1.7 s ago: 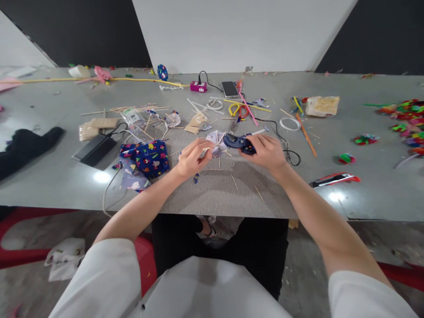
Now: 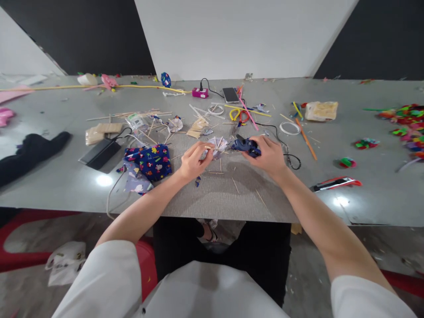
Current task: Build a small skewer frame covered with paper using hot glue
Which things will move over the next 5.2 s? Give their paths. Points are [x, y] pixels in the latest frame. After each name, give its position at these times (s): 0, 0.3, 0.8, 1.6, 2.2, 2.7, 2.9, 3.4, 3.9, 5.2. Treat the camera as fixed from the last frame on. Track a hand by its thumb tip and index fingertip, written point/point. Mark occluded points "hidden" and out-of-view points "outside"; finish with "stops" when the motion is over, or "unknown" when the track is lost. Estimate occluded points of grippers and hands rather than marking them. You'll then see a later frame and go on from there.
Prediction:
small blue patterned skewer umbrella: [217, 146] [217, 146] [217, 148] [216, 149] [217, 147] [209, 141] [205, 137] [204, 133] [192, 127] [205, 129]
dark blue cutting pliers: [247, 147] [242, 152] [237, 153] [237, 151] [252, 138] [238, 152] [236, 155] [226, 165] [229, 164] [258, 177]
left hand: [210, 150]/[215, 151] [210, 151]/[214, 151] [213, 155]/[218, 153] [213, 153]/[216, 153] [211, 148]/[214, 148] [199, 133]/[197, 135] [198, 133]/[196, 132] [204, 137]/[199, 135] [207, 137]/[209, 142] [212, 129]/[211, 141]
right hand: [242, 151]/[248, 143] [239, 156]/[243, 144] [236, 158]/[242, 147] [237, 157]/[247, 153] [247, 142]/[256, 144] [239, 157]/[245, 151] [238, 161]/[242, 153] [225, 170]/[232, 159] [224, 173]/[230, 155] [246, 157]/[257, 156]

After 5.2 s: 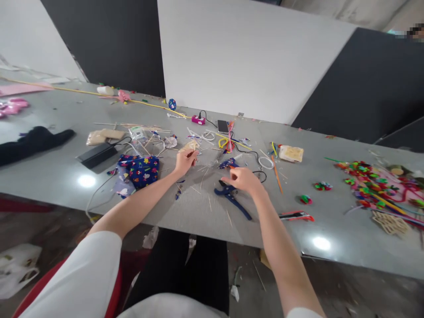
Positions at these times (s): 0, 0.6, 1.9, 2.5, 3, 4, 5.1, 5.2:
small blue patterned skewer umbrella: [193, 150] [192, 149] [215, 155] [216, 158] stops
left hand: [199, 152]/[196, 160] [200, 152]/[198, 160] [215, 171]/[210, 176] [216, 171]/[211, 177] [216, 172]/[211, 177] [215, 168]/[213, 178] [213, 166]/[205, 177] [213, 167]/[205, 176]
right hand: [223, 179]/[232, 180] [236, 170]/[238, 170] [220, 160]/[220, 156] [219, 159]/[219, 158] [219, 159]/[219, 158] [220, 159]/[221, 161] [216, 161]/[217, 161] [216, 160]/[217, 161]

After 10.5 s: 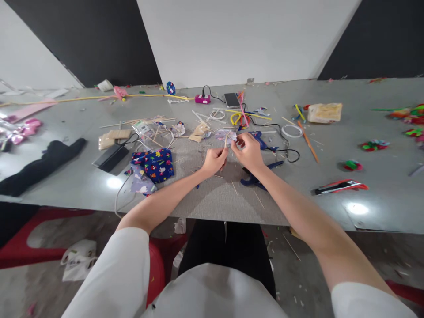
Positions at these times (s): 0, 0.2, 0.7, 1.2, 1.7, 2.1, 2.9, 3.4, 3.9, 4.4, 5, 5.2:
right hand: [232, 141]/[236, 144] [233, 141]/[237, 144] [235, 142]/[239, 145] [234, 142]/[238, 145] [234, 141]/[238, 144] [234, 141]/[238, 145] [229, 143]/[234, 142] [232, 142]/[235, 144] [231, 143]/[235, 137] [235, 143]/[232, 134] stops

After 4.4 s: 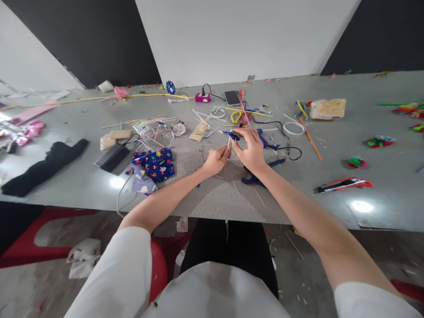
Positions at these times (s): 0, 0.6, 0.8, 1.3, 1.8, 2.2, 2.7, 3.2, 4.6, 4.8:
small blue patterned skewer umbrella: [231, 136] [230, 134] [229, 135] [229, 136] [227, 137] [232, 142] [231, 143] [228, 145] [214, 152] [214, 153]
left hand: [231, 148]/[229, 159] [232, 148]/[227, 160] [232, 148]/[227, 160] [231, 148]/[226, 161] [228, 145]/[225, 161] [229, 156]/[234, 151] [231, 153]/[232, 152] [226, 148]/[228, 146] [216, 147]/[215, 148] [216, 146]/[214, 148]
right hand: [235, 141]/[232, 132] [235, 138]/[232, 133] [237, 137]/[232, 133] [234, 138]/[232, 133] [234, 138]/[233, 137] [235, 139]/[237, 140] [233, 143]/[234, 145] [230, 140]/[232, 143] [222, 156]/[215, 154] [222, 157]/[214, 156]

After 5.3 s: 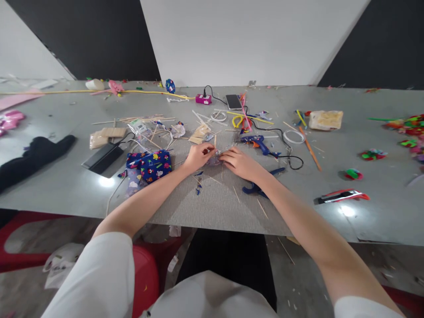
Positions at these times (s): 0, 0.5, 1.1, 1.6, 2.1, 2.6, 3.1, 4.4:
right hand: [224, 164]/[217, 162] [225, 163]/[217, 160] [224, 165]/[214, 158] [225, 163]/[221, 160] [228, 162]/[226, 163] [228, 154]/[224, 151] [227, 154]/[226, 156] [227, 157]/[224, 159]

